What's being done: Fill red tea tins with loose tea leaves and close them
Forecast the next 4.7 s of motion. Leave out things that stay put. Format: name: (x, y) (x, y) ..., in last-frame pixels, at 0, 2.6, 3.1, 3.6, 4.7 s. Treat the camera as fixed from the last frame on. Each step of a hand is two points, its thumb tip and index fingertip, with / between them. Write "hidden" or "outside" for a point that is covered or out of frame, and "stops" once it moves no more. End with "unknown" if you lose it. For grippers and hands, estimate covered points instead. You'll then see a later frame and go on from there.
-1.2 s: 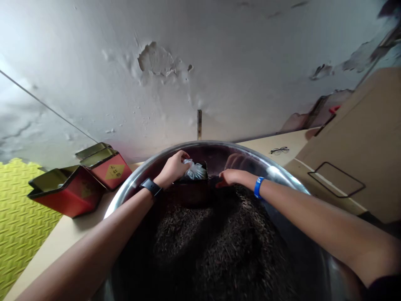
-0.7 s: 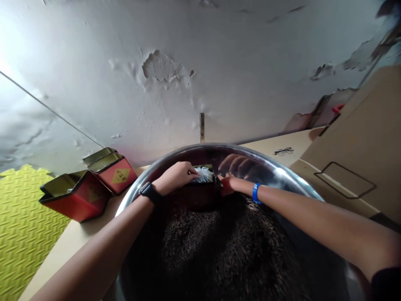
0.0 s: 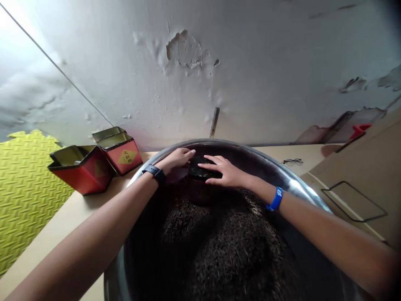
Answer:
red tea tin: (202, 187) (332, 145) (328, 184) (329, 181) (329, 181)
dark metal tin lid: (202, 170) (339, 116) (335, 144) (333, 168) (333, 168)
red tea tin: (84, 172) (84, 172) (84, 172) (84, 172) (75, 174)
dark metal tin lid: (67, 156) (67, 156) (67, 156) (67, 156) (10, 88)
right hand: (207, 181)/(200, 165) (323, 128)/(343, 113) (305, 157)/(310, 154) (123, 156)/(125, 149) (12, 164)/outside

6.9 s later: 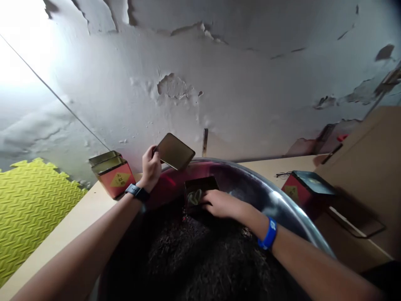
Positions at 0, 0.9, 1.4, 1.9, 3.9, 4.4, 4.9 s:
red tea tin: (200, 197) (200, 206) (202, 210) (201, 209) (208, 224) (208, 201) (212, 205)
clear plastic liner bag: (195, 197) (201, 197) (211, 204) (211, 195) (208, 209) (210, 185) (216, 191)
left hand: (161, 151)/(164, 154) (200, 184)/(201, 185) (203, 194)/(209, 192) (203, 202)/(203, 197) (195, 225)/(212, 204) (195, 192)/(205, 176) (200, 199)/(206, 186)
right hand: (206, 208)/(199, 208) (208, 185)/(206, 187) (227, 194)/(218, 193) (224, 182)/(221, 183) (218, 195)/(214, 195) (223, 177)/(219, 176) unknown

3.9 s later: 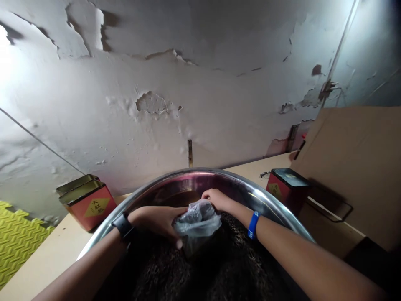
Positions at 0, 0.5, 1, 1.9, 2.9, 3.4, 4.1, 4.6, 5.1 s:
red tea tin: (198, 238) (197, 213) (200, 217) (195, 206) (192, 208) (193, 222) (196, 226) stops
clear plastic liner bag: (197, 222) (198, 195) (203, 201) (197, 185) (192, 187) (199, 220) (197, 224) (199, 209) (199, 212)
left hand: (182, 242)/(200, 215) (182, 205)/(191, 187) (188, 212)/(193, 197) (190, 201)/(183, 198) (181, 187)/(184, 181) (186, 205)/(197, 197) (185, 204)/(189, 203) (184, 206)/(191, 207) (186, 210)/(192, 212)
right hand: (207, 204)/(203, 205) (209, 185)/(205, 185) unknown

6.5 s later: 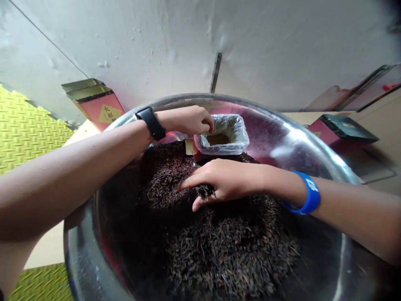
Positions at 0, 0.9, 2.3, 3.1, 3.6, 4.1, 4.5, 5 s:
red tea tin: (217, 145) (217, 145) (208, 148) (221, 148) stops
clear plastic liner bag: (222, 135) (223, 135) (216, 128) (226, 147) stops
handful of tea leaves: (204, 191) (205, 185) (226, 127) (234, 124) (232, 125) (224, 130) stops
left hand: (206, 129)/(213, 135) (207, 130)/(213, 134) (213, 119)/(219, 122) (233, 116)/(230, 119) (232, 123)/(233, 127) (223, 119)/(225, 124) stops
right hand: (196, 211)/(179, 192) (193, 199)/(179, 184) (205, 131)/(206, 142) (233, 125)/(233, 130) (233, 130)/(231, 130) (220, 141)/(226, 129) (219, 142)/(225, 121) (216, 137)/(221, 136)

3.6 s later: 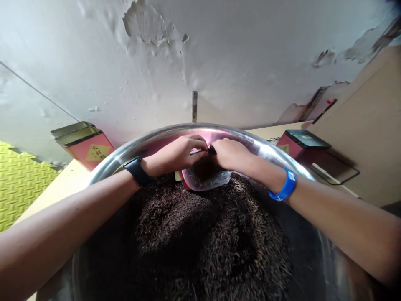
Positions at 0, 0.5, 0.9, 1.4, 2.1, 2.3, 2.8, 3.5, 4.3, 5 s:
handful of tea leaves: (211, 151) (205, 156) (203, 156) (203, 157) hidden hidden hidden hidden hidden hidden
left hand: (207, 153)/(210, 155) (200, 150)/(203, 153) (198, 150)/(202, 152) (200, 150)/(203, 153) (194, 149)/(200, 154) (194, 150)/(201, 154) (195, 152)/(202, 157) (197, 152)/(201, 155) (194, 151)/(202, 151) (194, 153)/(201, 156)
right hand: (212, 156)/(211, 155) (202, 167)/(207, 155) (201, 168)/(205, 148) (198, 165)/(203, 162) (207, 150)/(201, 151) (208, 150)/(201, 152) (207, 151)/(200, 155) (208, 151)/(200, 154) (206, 152)/(201, 153) (205, 151)/(202, 157)

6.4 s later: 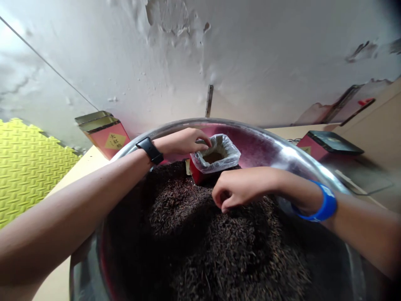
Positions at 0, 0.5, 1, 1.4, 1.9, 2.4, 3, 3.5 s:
left hand: (207, 147)/(212, 147) (206, 148)/(212, 147) (209, 143)/(212, 144) (215, 144)/(217, 144) (214, 143)/(219, 144) (214, 143)/(213, 146) (216, 143)/(216, 145) (209, 140)/(213, 140)
right hand: (226, 211)/(225, 213) (229, 214)/(227, 214) (219, 150)/(215, 153) (220, 146)/(216, 146) (222, 145)/(218, 144) (222, 141)/(222, 142) (220, 143)/(219, 143) (220, 144)/(216, 147)

